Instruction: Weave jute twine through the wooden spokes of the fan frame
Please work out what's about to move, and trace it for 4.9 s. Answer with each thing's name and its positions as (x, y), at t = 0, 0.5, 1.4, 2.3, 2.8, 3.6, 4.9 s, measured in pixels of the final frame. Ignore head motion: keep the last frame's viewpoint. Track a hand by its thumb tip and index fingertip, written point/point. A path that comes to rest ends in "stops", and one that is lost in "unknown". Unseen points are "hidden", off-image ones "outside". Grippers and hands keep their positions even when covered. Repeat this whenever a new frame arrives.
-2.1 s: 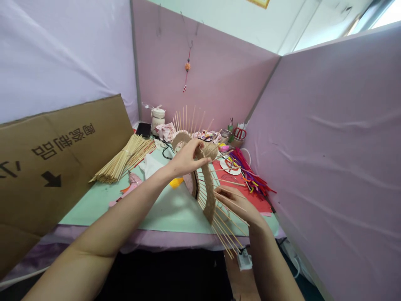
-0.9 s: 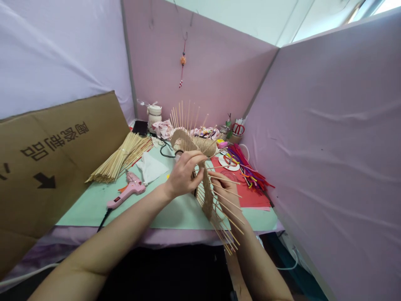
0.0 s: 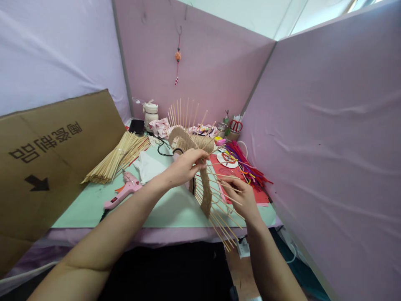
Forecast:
fan frame with wooden spokes and woven jute band: (196, 166) (197, 165) (197, 166) (196, 165) (196, 164) (187, 149) (185, 148)
strand of jute twine: (220, 192) (231, 188) (217, 198) (216, 200) (215, 197) (207, 178) (217, 178)
left hand: (205, 165)/(208, 162) (206, 164)/(209, 162) (210, 171)/(210, 161) (204, 177)/(212, 166) (207, 176)/(208, 175) (197, 154)/(196, 157) (198, 159)/(198, 159)
right hand: (221, 182)/(218, 182) (245, 199)/(243, 203) (211, 196)/(209, 200) (212, 188)/(209, 186) (211, 188)/(207, 185) (200, 168)/(196, 165) (228, 187)/(230, 193)

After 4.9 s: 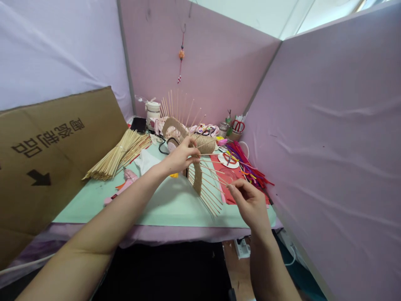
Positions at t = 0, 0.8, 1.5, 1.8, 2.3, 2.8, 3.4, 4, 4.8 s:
strand of jute twine: (218, 177) (208, 183) (205, 179) (204, 177) (204, 176) (217, 187) (220, 193) (206, 180) (209, 183)
left hand: (199, 159)/(199, 158) (198, 160)/(199, 159) (197, 160)/(201, 153) (194, 168)/(195, 161) (197, 171)/(199, 170) (198, 171)/(200, 171) (198, 171)/(201, 172) (201, 174)/(204, 172) (202, 180)/(203, 172)
right hand: (229, 187)/(230, 193) (201, 184)/(204, 189) (202, 178)/(199, 176) (203, 178)/(198, 175) (203, 177)/(201, 179) (225, 201)/(225, 204) (226, 204)/(227, 210) (201, 183)/(205, 190) (210, 182)/(208, 185)

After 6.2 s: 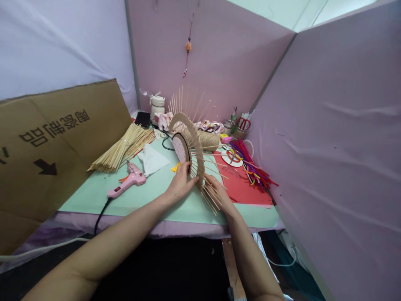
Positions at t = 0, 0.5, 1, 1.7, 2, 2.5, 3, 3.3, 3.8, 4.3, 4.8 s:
fan frame with wooden spokes and woven jute band: (191, 146) (190, 138) (191, 131) (192, 129) (193, 130) (192, 132) (192, 132) (192, 132) (191, 130) stops
strand of jute twine: (206, 182) (205, 187) (204, 184) (205, 183) (208, 184) (230, 177) (236, 182) (233, 186) (210, 189) (207, 186) (225, 195)
left hand: (197, 177)/(193, 164) (200, 164)/(199, 157) (206, 157)/(198, 144) (207, 157)/(199, 137) (208, 155)/(199, 137) (208, 156)/(199, 138) (208, 158)/(199, 139) (208, 157)/(199, 139) (208, 156)/(198, 137) (211, 163)/(196, 135) (210, 160)/(195, 134)
right hand: (205, 182)/(200, 172) (203, 168)/(200, 161) (205, 159)/(206, 152) (209, 160)/(209, 161) (211, 164)/(211, 164) (239, 182)/(238, 186) (247, 189)/(245, 186) (245, 196)/(245, 185) (210, 178)/(215, 185) (208, 174)/(211, 179) (225, 182)/(226, 187)

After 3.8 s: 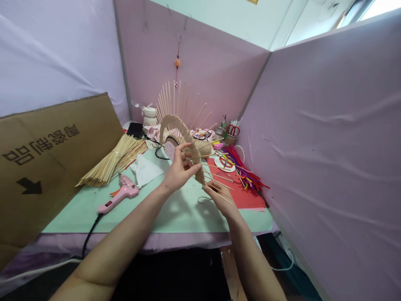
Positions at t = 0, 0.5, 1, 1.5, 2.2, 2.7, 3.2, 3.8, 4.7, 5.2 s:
fan frame with wooden spokes and woven jute band: (182, 140) (179, 140) (180, 140) (180, 142) (180, 137) (179, 140) (184, 147) (182, 150) (181, 153) (180, 150)
strand of jute twine: (204, 197) (201, 194) (219, 202) (237, 217) (203, 183) (198, 186) (205, 191) (203, 190) (203, 180) (203, 182)
left hand: (200, 164)/(190, 146) (203, 171)/(187, 145) (202, 168)/(187, 144) (202, 171)/(188, 146) (202, 165)/(188, 138) (201, 173)/(189, 143) (202, 181)/(192, 151) (198, 186)/(191, 161) stops
right hand: (204, 186)/(209, 192) (201, 182)/(205, 187) (218, 189)/(220, 194) (234, 196)/(235, 204) (202, 189)/(207, 196) (195, 181)/(197, 185) (227, 174)/(223, 174) (226, 176)/(226, 173) (213, 153)/(212, 154) (210, 155)/(208, 153)

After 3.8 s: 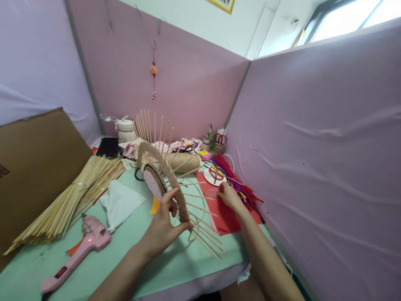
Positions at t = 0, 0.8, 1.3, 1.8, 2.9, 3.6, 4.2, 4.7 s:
fan frame with wooden spokes and woven jute band: (165, 176) (165, 178) (163, 175) (164, 176) (163, 180) (161, 180) (159, 176) (157, 176)
strand of jute twine: (194, 228) (193, 212) (194, 216) (196, 227) (197, 228) (196, 230) (191, 222) (190, 224)
left hand: (188, 220)/(177, 190) (183, 222)/(177, 196) (185, 221)/(178, 193) (187, 222)/(176, 192) (189, 219)/(172, 188) (189, 217)/(170, 184) (186, 219)/(169, 187) (185, 218)/(166, 185)
right hand: (218, 193)/(218, 189) (202, 166)/(201, 167) (199, 169)/(197, 167) (200, 167)/(199, 161) (202, 164)/(199, 164) (206, 168)/(201, 165) (193, 158)/(190, 152) (200, 159)/(196, 156)

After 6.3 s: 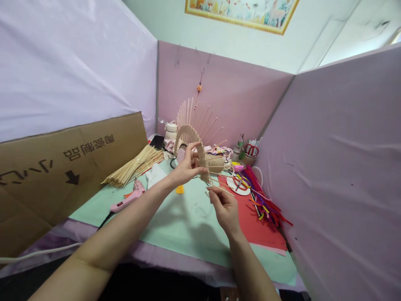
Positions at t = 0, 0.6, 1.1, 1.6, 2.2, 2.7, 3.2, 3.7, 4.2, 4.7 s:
fan frame with wooden spokes and woven jute band: (192, 147) (191, 148) (191, 149) (193, 153) (192, 160) (193, 162) (194, 163) (192, 162) (194, 163) (191, 165)
strand of jute twine: (209, 191) (208, 187) (212, 185) (209, 185) (204, 190) (212, 203) (214, 200) (208, 191) (208, 187) (206, 191)
left hand: (209, 170)/(200, 144) (211, 176)/(200, 143) (208, 178)/(200, 145) (206, 180)/(201, 160) (199, 193)/(200, 192) (197, 194)/(198, 196) (197, 196)/(197, 198) (194, 195)/(194, 195) (198, 201)/(203, 197) (200, 213)/(205, 204)
right hand: (211, 192)/(207, 192) (209, 193)/(205, 193) (214, 189)/(211, 189) (210, 187)/(208, 185) (205, 190)/(204, 188) (220, 214)/(221, 220) (228, 214)/(224, 211) (212, 191)/(214, 195) (209, 178)/(207, 177) (209, 182)/(209, 183)

